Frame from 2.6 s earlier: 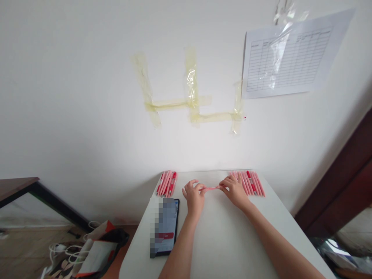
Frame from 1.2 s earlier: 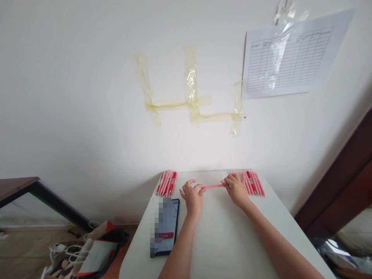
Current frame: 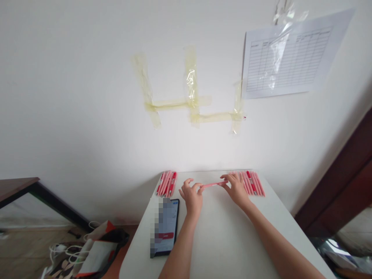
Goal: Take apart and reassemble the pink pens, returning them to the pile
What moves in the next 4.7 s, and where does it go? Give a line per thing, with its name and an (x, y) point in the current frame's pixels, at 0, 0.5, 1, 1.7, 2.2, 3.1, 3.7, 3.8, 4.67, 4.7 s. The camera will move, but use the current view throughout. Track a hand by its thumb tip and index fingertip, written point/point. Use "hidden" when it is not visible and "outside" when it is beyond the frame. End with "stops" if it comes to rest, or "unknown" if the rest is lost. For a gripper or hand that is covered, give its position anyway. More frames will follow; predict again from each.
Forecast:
pink pen: (213, 184) (218, 184) (230, 185) (229, 186) (229, 185) (237, 177) hidden hidden hidden hidden
left hand: (201, 189)/(203, 187) (210, 192)/(209, 189) (209, 194)/(208, 191) stops
right hand: (220, 182)/(221, 180) (229, 175)/(227, 177) (240, 169)/(237, 175) (240, 173)/(240, 178) (241, 170)/(239, 177) (236, 172)/(235, 169) (257, 177)/(258, 176) (256, 177)/(258, 176) (255, 177)/(254, 173) (255, 177)/(254, 173)

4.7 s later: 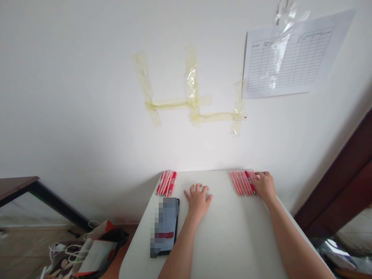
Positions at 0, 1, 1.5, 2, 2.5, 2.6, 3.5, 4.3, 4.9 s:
red and white pen: (172, 184) (172, 184) (172, 184) (172, 184) (174, 182) (174, 181) (208, 190) stops
red pen cap: (174, 175) (174, 175) (174, 175) (174, 175) (176, 176) (177, 175) (217, 186) (221, 185) (222, 185)
left hand: (210, 196)/(209, 190) (210, 196)/(209, 190) (210, 197)/(210, 190) (174, 184)/(172, 181) (170, 181)/(171, 181) (169, 181)/(171, 180) (205, 193)/(207, 191) stops
right hand: (255, 177)/(254, 173) (226, 184)/(221, 178) (220, 188)/(216, 184) (220, 188)/(216, 184) (220, 188)/(216, 184) (220, 188)/(217, 184) (221, 186)/(215, 181) (222, 185)/(219, 185) (222, 185)/(220, 185)

